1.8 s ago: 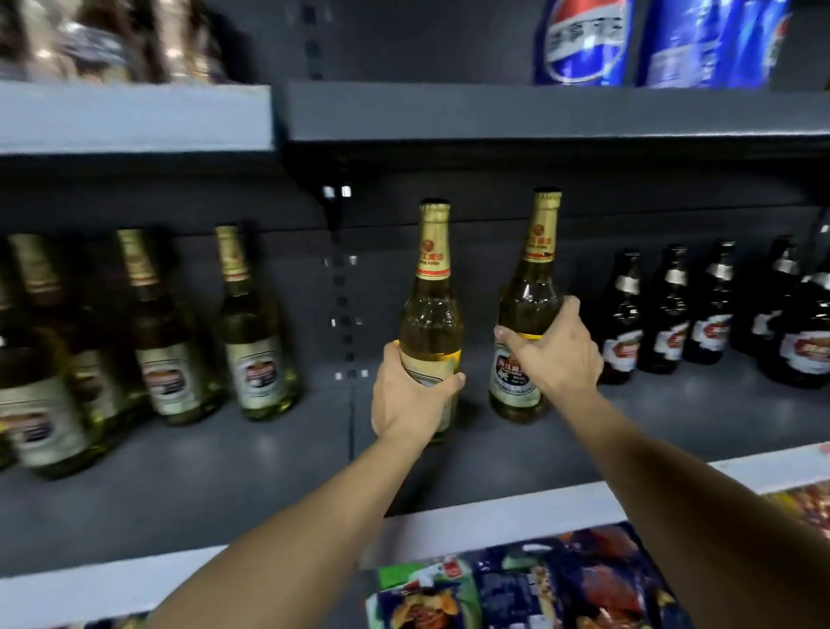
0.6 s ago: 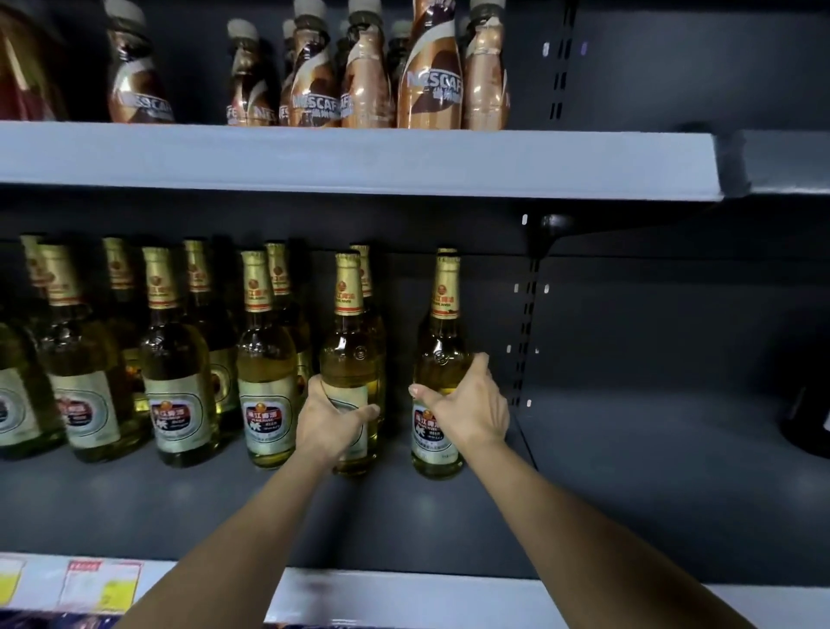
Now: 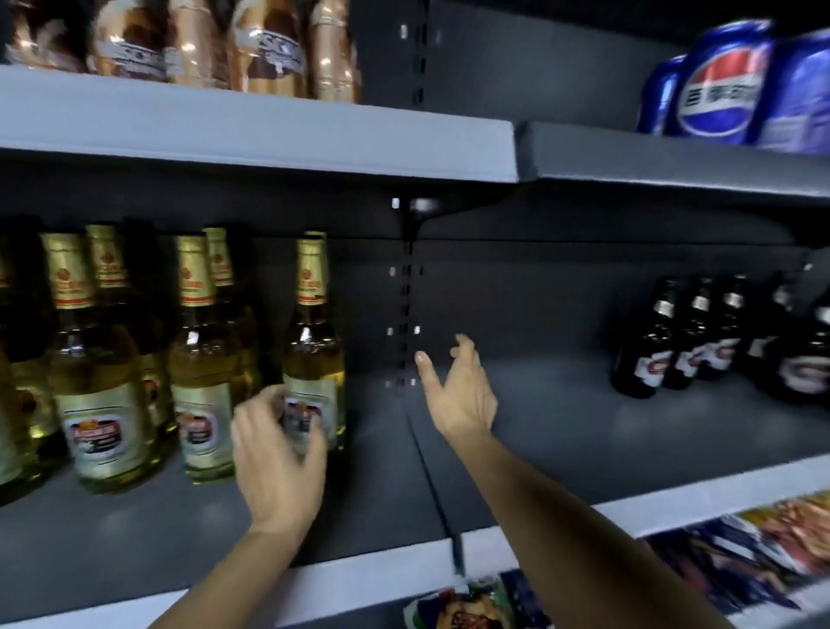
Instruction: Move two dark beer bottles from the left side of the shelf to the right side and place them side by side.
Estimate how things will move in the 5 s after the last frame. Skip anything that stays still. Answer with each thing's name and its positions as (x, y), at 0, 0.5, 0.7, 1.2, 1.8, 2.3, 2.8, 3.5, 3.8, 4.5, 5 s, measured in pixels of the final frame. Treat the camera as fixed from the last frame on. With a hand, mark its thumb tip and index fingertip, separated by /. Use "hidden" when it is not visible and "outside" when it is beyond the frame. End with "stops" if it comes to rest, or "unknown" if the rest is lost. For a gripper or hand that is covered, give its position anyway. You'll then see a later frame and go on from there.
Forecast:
dark beer bottle with blue cap: (646, 344) (646, 344) (642, 342) (613, 338) (455, 347) (433, 348) (440, 351) stops
dark beer bottle with blue cap: (687, 337) (687, 337) (687, 337) (687, 337) (687, 337) (687, 337) (687, 337) (665, 335) (602, 332) (504, 342) (504, 340)
left hand: (316, 416)/(288, 393) (517, 398)/(503, 368) (545, 396)/(528, 367) (560, 387)/(542, 358) (459, 380)/(448, 369) (442, 386)/(422, 371) (563, 373)/(547, 350) (646, 379)/(611, 347) (620, 370)/(572, 330) (508, 374)/(493, 361) (514, 377)/(484, 358)
right hand: (429, 348)/(467, 328) (659, 344)/(691, 334) (654, 357)/(679, 330) (599, 355)/(631, 339) (444, 373)/(475, 343) (424, 367)/(451, 343) (670, 339)/(694, 336) (649, 351)/(681, 340) (597, 353)/(617, 333) (496, 367)/(517, 338) (503, 360)/(527, 321)

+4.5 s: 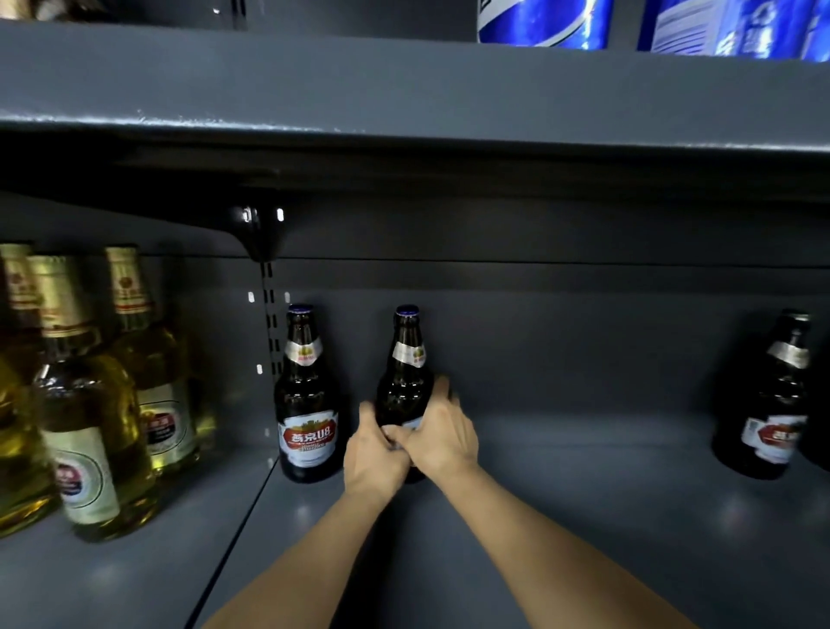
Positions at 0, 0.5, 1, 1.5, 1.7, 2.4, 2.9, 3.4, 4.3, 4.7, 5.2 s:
dark beer bottle with green cap: (770, 398) (770, 398) (770, 398) (770, 398) (770, 398) (742, 396) (549, 398) (504, 395) (507, 397) (506, 395) (484, 394)
dark beer bottle with red cap: outside outside outside outside outside outside (653, 408) (570, 393) stops
left hand: (405, 437)/(386, 417) (410, 442)/(377, 412) (661, 485)/(631, 446) outside/(766, 443) (823, 480)/(733, 415) (796, 428)/(714, 403) (583, 430)/(532, 411) (535, 436)/(493, 402) (418, 424)/(360, 404) (535, 431)/(485, 413) (511, 432)/(455, 400)
right hand: (382, 427)/(429, 387) (389, 419)/(445, 366) outside outside outside (803, 424)/outside (627, 413)/(663, 388) (543, 405)/(582, 376) (555, 428)/(585, 380) (557, 427)/(585, 377) (558, 424)/(603, 362)

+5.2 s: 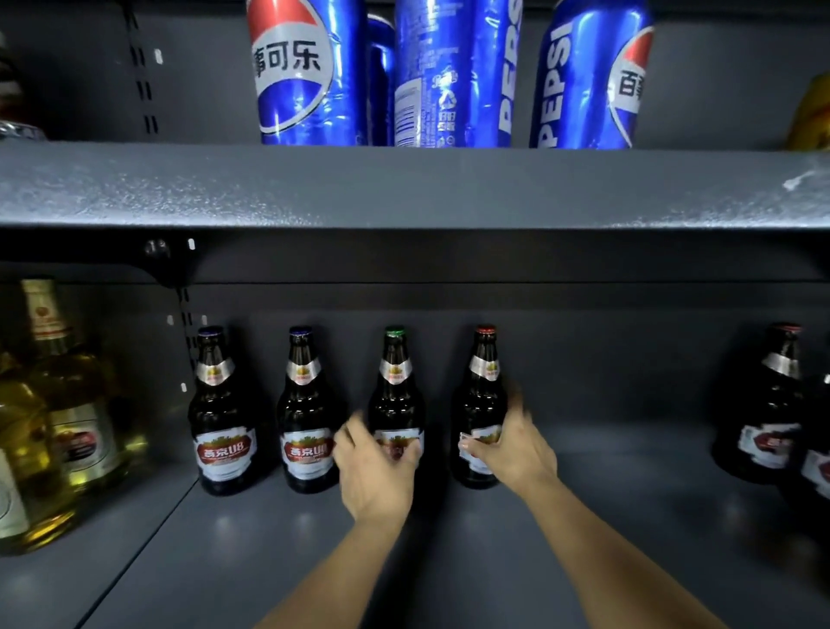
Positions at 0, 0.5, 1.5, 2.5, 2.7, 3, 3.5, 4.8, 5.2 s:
dark beer bottle with orange cap: outside outside (654, 422) (563, 408) (563, 407) (560, 409) (571, 406) stops
dark beer bottle with red cap: (763, 407) (763, 407) (763, 407) (740, 403) (714, 403) (640, 409) (645, 407) stops
dark beer bottle with orange-red cap: outside outside outside outside outside outside outside (677, 486) (345, 509)
left hand: (415, 444)/(364, 415) (640, 484)/(622, 441) (652, 470)/(622, 435) (580, 455)/(553, 434) (580, 455)/(551, 433) (579, 457)/(547, 432) (671, 461)/(616, 397) (668, 523)/(590, 467) (371, 533)/(339, 490)
right hand: (463, 436)/(510, 376) outside (672, 421)/(710, 379) (727, 360)/(759, 349) (704, 352)/(733, 348) (633, 352)/(656, 346) (736, 357)/(781, 336) (615, 402)/(633, 378) (322, 532)/(373, 460)

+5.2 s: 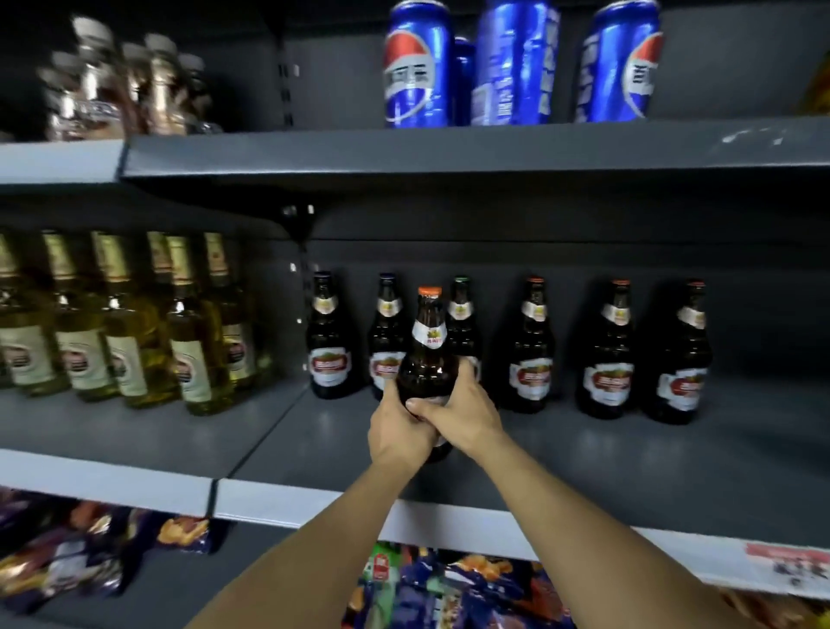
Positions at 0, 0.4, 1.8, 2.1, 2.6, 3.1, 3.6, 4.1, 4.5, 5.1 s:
dark beer bottle with orange-red cap: (427, 374) (305, 368) (310, 362) stops
dark beer bottle with green cap: outside outside outside outside outside outside outside (517, 386) (393, 377) (391, 368)
dark beer bottle with blue cap: outside outside outside outside outside outside outside (621, 385) (482, 380) (466, 369)
left hand: (439, 413)/(416, 384) (323, 406)/(306, 373) (611, 496)/(572, 431) outside/(795, 475) outside outside outside/(807, 419) (546, 425)/(501, 394) (412, 410)/(387, 383) (419, 401)/(372, 367)
right hand: (406, 402)/(442, 365) (285, 398)/(324, 370) (689, 503)/(732, 485) outside outside outside outside (600, 407)/(645, 358) (467, 400)/(510, 361) (446, 395)/(485, 348)

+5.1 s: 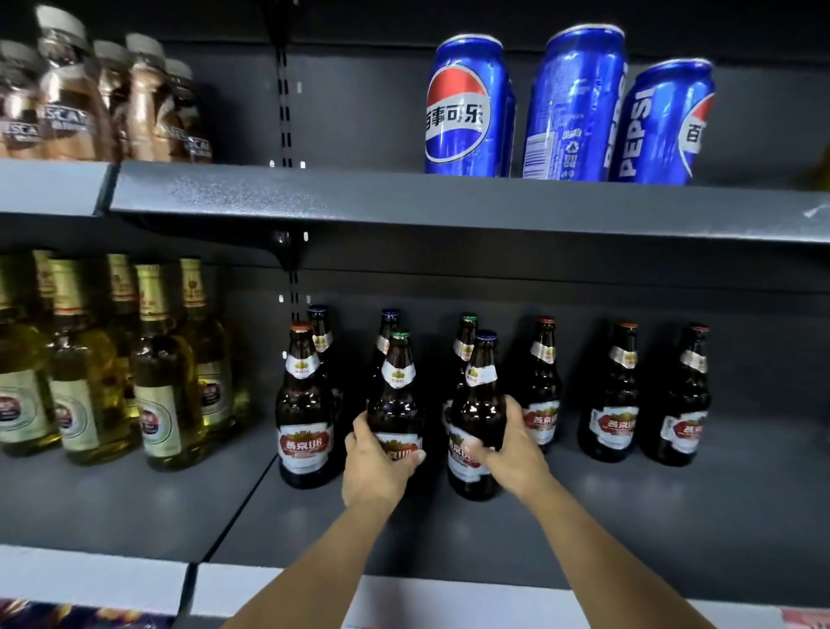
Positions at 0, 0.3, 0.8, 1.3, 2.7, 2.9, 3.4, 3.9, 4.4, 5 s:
dark beer bottle with orange cap: outside outside outside outside outside outside outside outside (796, 459) (580, 432)
dark beer bottle with green cap: outside outside outside outside outside outside outside outside outside (672, 433)
left hand: (429, 453)/(373, 414) (414, 448)/(366, 409) (413, 449)/(361, 405) (411, 450)/(360, 407) outside outside outside outside outside/(729, 448) (611, 461)/(539, 426)
right hand: (458, 447)/(495, 392) (462, 447)/(490, 389) (451, 447)/(482, 400) (456, 446)/(477, 410) outside outside outside outside outside (647, 452)/(672, 418)

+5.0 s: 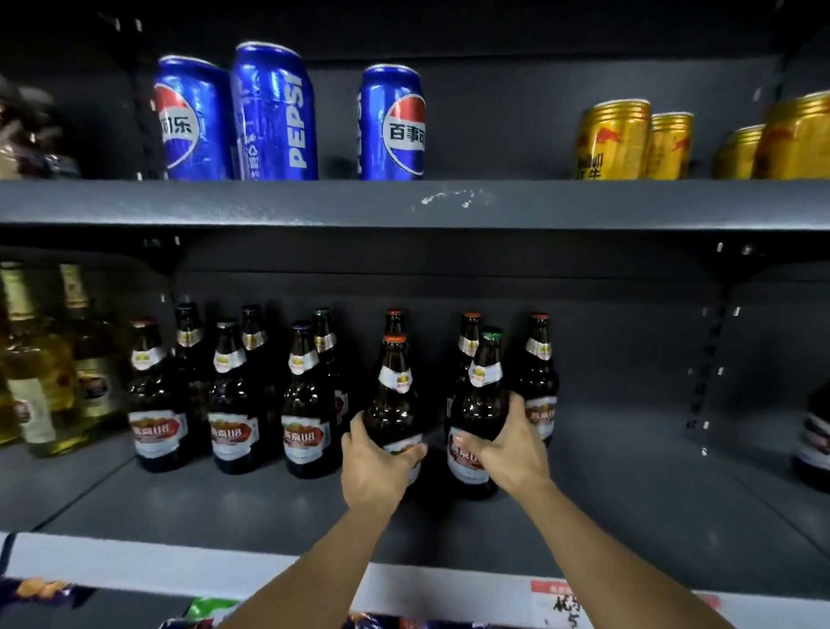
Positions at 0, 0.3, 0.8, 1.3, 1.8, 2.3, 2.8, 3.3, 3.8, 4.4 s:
dark beer bottle with green cap: (479, 415) (467, 410) stops
dark beer bottle with blue cap: (814, 434) (814, 434) (814, 434) (814, 434) (814, 434) (814, 434) outside (684, 419) (550, 417) (540, 422)
left hand: (425, 443)/(370, 411) (415, 433)/(370, 398) (415, 437)/(372, 398) (410, 439)/(365, 403) (515, 466)/(508, 432) (716, 478)/(699, 442) (715, 464)/(704, 435) (743, 485)/(652, 414) (587, 469)/(542, 424) (574, 463)/(520, 417)
right hand: (453, 434)/(490, 402) (443, 429)/(484, 390) (449, 437)/(474, 397) (457, 436)/(480, 400) (678, 440)/(711, 441) outside (807, 404)/outside (701, 429)/(701, 399) (547, 443)/(561, 399) (553, 364)/(544, 369)

